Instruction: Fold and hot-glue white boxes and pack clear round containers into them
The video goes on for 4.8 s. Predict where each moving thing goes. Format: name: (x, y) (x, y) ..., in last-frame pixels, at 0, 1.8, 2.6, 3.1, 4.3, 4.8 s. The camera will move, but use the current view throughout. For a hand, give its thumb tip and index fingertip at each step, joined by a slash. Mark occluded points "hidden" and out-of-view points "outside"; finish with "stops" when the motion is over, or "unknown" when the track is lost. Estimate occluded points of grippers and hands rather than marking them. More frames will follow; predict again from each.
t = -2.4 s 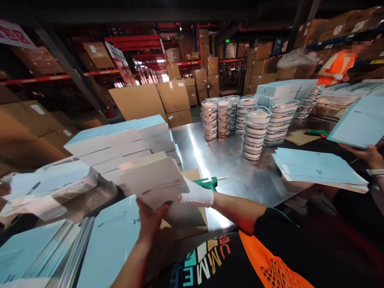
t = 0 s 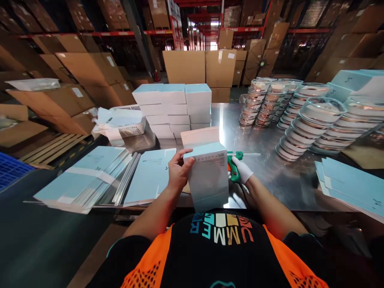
white and light-blue box: (207, 172) (205, 147) (198, 159) (207, 164) (203, 164) (204, 165)
green hot glue gun: (234, 162) (231, 171) (231, 171) (231, 171) (244, 148) (230, 154)
clear round container: (323, 110) (281, 97) (238, 141) (207, 161) hidden hidden
left hand: (194, 158)/(191, 151) (193, 166)/(183, 151) (191, 179)/(182, 164) (200, 184)/(191, 166) (194, 161)/(190, 155) (202, 165)/(197, 158)
right hand: (230, 154)/(230, 165) (297, 94)/(298, 99) (248, 125)/(250, 131) (220, 164)/(222, 145) (233, 164)/(232, 156) (221, 165)/(227, 167)

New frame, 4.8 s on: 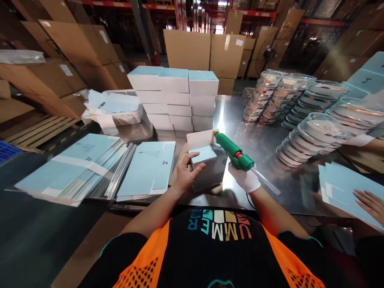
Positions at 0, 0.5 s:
left hand: (203, 163)/(198, 154) (194, 160)/(191, 152)

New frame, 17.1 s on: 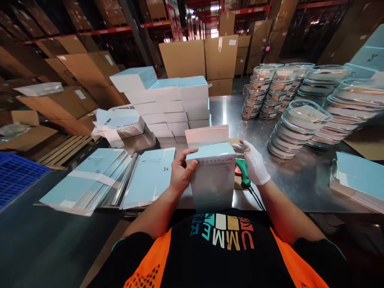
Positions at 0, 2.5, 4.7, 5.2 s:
green hot glue gun: (242, 171) (242, 171) (229, 173) (248, 160)
right hand: (240, 148)/(235, 146) (311, 119)/(307, 118) (228, 183)/(229, 182) (247, 159)/(242, 167)

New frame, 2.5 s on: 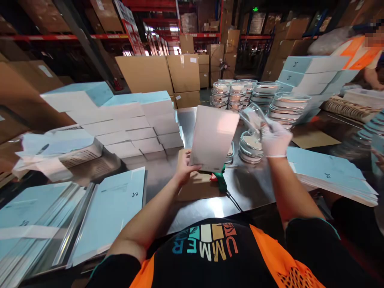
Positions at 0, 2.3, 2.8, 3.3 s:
green hot glue gun: (220, 179) (198, 184) (217, 166) (209, 176)
right hand: (258, 122)/(257, 121) (202, 192)/(202, 190) (217, 163)/(216, 172) (194, 164)/(191, 159)

